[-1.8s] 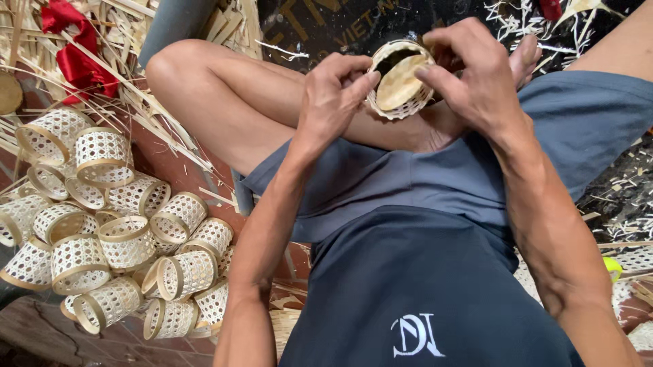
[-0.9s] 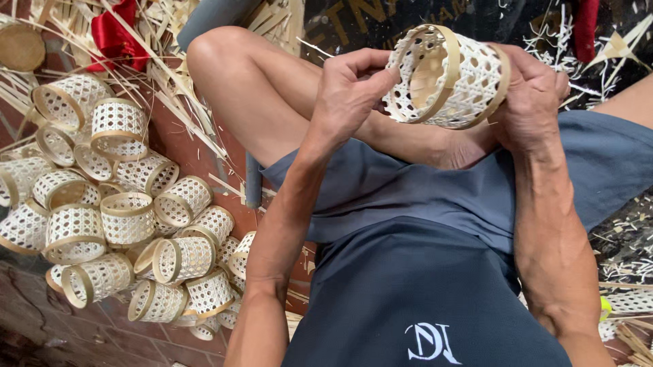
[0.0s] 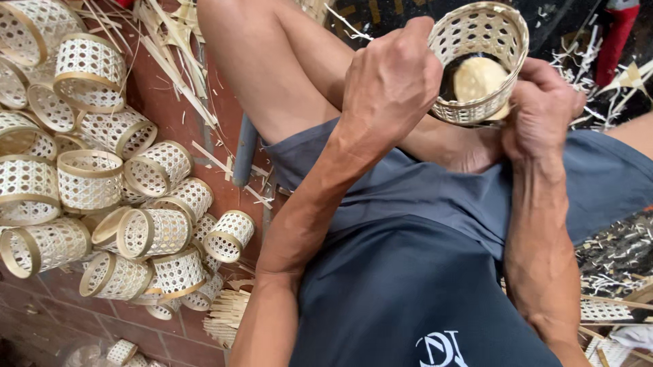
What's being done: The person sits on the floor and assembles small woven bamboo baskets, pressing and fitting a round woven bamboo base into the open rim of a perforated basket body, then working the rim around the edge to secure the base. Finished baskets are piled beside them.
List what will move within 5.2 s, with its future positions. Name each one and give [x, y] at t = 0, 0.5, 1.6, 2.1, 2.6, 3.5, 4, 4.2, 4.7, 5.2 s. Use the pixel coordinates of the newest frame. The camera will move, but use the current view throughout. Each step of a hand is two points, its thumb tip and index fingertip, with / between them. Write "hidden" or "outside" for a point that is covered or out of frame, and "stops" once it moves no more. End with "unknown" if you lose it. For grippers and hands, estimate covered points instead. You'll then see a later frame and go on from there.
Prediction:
perforated woven bamboo basket body: [476, 63] [478, 62] [438, 118] [449, 91] [437, 88] [431, 89] [444, 53] [444, 43] [453, 52] [454, 44]
round woven bamboo base: [482, 85] [503, 53] [503, 53] [503, 53] [503, 53] [503, 53] [503, 53] [503, 59] [500, 68] [482, 80]
thin bamboo rim ring: [480, 98] hidden hidden hidden [446, 54] [446, 55] [462, 16] hidden hidden hidden
left hand: [426, 50]/[423, 38] [448, 40]/[435, 29] [439, 76]/[425, 81] [456, 56]/[464, 39] [433, 111]/[429, 84] [406, 97]/[401, 89] [425, 51]/[413, 43] [432, 9]/[422, 8] [450, 11]/outside [439, 90]/[447, 75]
right hand: [507, 79]/[511, 56] [544, 39]/[549, 29] [464, 80]/[471, 79] [469, 55]/[487, 60] [473, 97]/[487, 87] [453, 97]/[476, 95] [477, 58]/[506, 47] [491, 82]/[536, 29] [503, 81]/[533, 51] [520, 89]/[516, 99]

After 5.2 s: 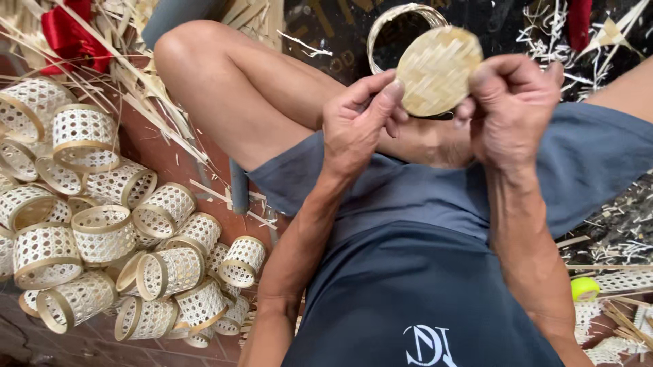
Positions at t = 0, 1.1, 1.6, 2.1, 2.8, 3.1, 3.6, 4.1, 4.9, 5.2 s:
perforated woven bamboo basket body: [400, 41] [400, 41] [406, 37] [407, 37] [413, 33] [413, 34] [420, 28] [424, 35] [448, 125] [448, 124]
round woven bamboo base: [439, 70] [412, 52] [408, 41] [410, 38] [415, 28] [417, 28] [424, 16] [432, 26] hidden hidden
left hand: [394, 91]/[401, 74] [377, 75]/[373, 48] [378, 70]/[363, 36] [396, 81]/[360, 20] [396, 60]/[374, 10] [393, 59]/[374, 11] [408, 51]/[383, 3] [394, 28]/outside [423, 154]/[430, 139] [427, 156]/[436, 141]
right hand: [481, 71]/[481, 82] [438, 63]/[447, 58] [430, 56]/[447, 38] [427, 53]/[444, 11] [422, 47]/[444, 14] [426, 29]/outside [404, 15]/outside [435, 38]/[470, 3] [456, 171]/[477, 155] [461, 170]/[483, 154]

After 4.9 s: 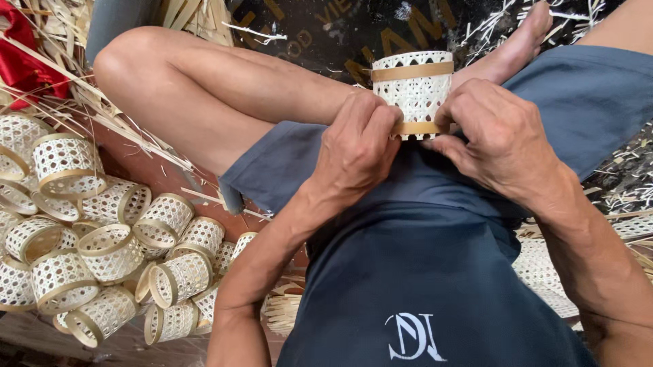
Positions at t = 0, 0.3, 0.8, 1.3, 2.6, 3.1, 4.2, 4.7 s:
perforated woven bamboo basket body: [412, 94] [415, 92] [416, 73] [415, 72] [436, 66] [459, 78] [474, 68] [459, 62]
round woven bamboo base: hidden hidden [417, 102] [417, 109] [434, 73] hidden [475, 77] [460, 101]
thin bamboo rim ring: [412, 70] [409, 70] [409, 38] [406, 40] hidden [445, 46] hidden [427, 33]
left hand: [391, 131]/[393, 114] [397, 131]/[401, 114] [398, 93]/[388, 68] [398, 98]/[382, 88] [433, 43]/[430, 23] [459, 115]/[469, 78] [480, 44]/[489, 15] [457, 91]/[454, 67]
right hand: [431, 143]/[449, 123] [439, 139]/[457, 119] [433, 92]/[450, 74] [434, 95]/[454, 73] [451, 37]/[458, 28] [484, 111]/[496, 90] [515, 54]/[512, 43] [492, 86]/[499, 65]

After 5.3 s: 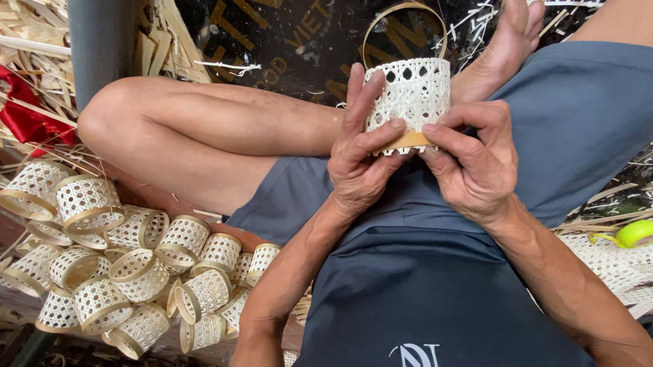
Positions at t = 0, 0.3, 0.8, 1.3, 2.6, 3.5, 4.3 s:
perforated woven bamboo basket body: [408, 104] [409, 102] [385, 130] [373, 127] [381, 137] [380, 151] [384, 173]
round woven bamboo base: hidden hidden hidden hidden [395, 174] [379, 156] [384, 177]
left hand: [413, 153]/[405, 128] [413, 151]/[409, 129] [384, 174]/[381, 168] [368, 153]/[364, 146] [372, 167]/[365, 158] [350, 124]/[352, 119] [370, 146]/[375, 130]
right hand: [419, 145]/[430, 130] [415, 137]/[429, 125] [413, 179]/[416, 161] [404, 156]/[407, 143] [422, 145]/[422, 136] [386, 112]/[388, 104] [394, 149]/[397, 138]

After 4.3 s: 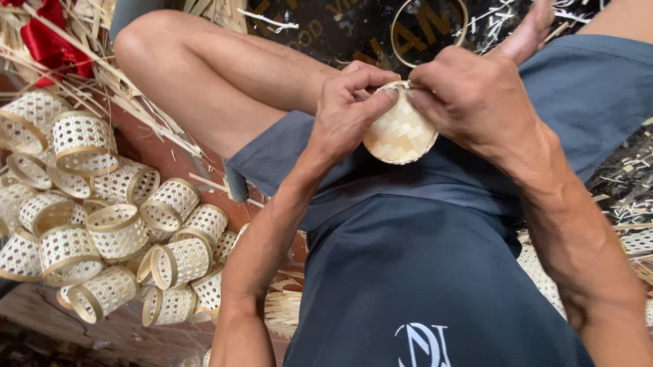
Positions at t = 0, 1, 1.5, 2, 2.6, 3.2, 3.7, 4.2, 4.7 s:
perforated woven bamboo basket body: [400, 122] [443, 120] [401, 125] [395, 145] [392, 133] [396, 105] [394, 62] [377, 42] [377, 45]
round woven bamboo base: [400, 126] [448, 124] [402, 129] [395, 148] [399, 142] [396, 107] hidden hidden hidden
left hand: [392, 97]/[397, 85] [441, 86]/[446, 70] [389, 94]/[389, 67] [376, 122]/[379, 104] [377, 155]/[369, 110] [358, 117]/[355, 91] [374, 106]/[367, 91] [369, 82]/[372, 65] [367, 74]/[366, 66]
right hand: [414, 98]/[419, 86] [475, 93]/[496, 93] [430, 112]/[435, 97] [413, 119]/[416, 112] [423, 118]/[422, 108] [434, 85]/[436, 76] [413, 105]/[437, 77] [404, 82]/[406, 61] [393, 77]/[406, 60]

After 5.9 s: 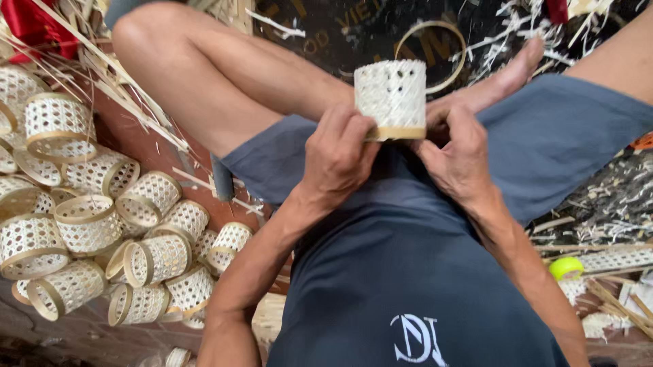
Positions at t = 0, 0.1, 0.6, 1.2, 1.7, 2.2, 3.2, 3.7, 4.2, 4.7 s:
perforated woven bamboo basket body: [391, 100] [397, 101] [417, 102] [424, 98] [426, 81] [416, 108] [414, 108] [410, 111] [407, 92] [407, 94]
left hand: [379, 134]/[372, 123] [391, 135]/[386, 126] [395, 137]/[400, 122] [405, 127]/[405, 114] [398, 121]/[399, 96] [400, 147]/[402, 132] [396, 134]/[403, 129] [390, 147]/[392, 136] [383, 134]/[385, 111] [390, 125]/[393, 112]
right hand: [407, 130]/[428, 119] [422, 141]/[438, 128] [433, 148]/[449, 128] [423, 144]/[443, 121] [433, 121]/[459, 114] [420, 157]/[437, 143] [424, 155]/[447, 135] [411, 156]/[426, 144] [429, 124]/[446, 113] [431, 124]/[441, 109]

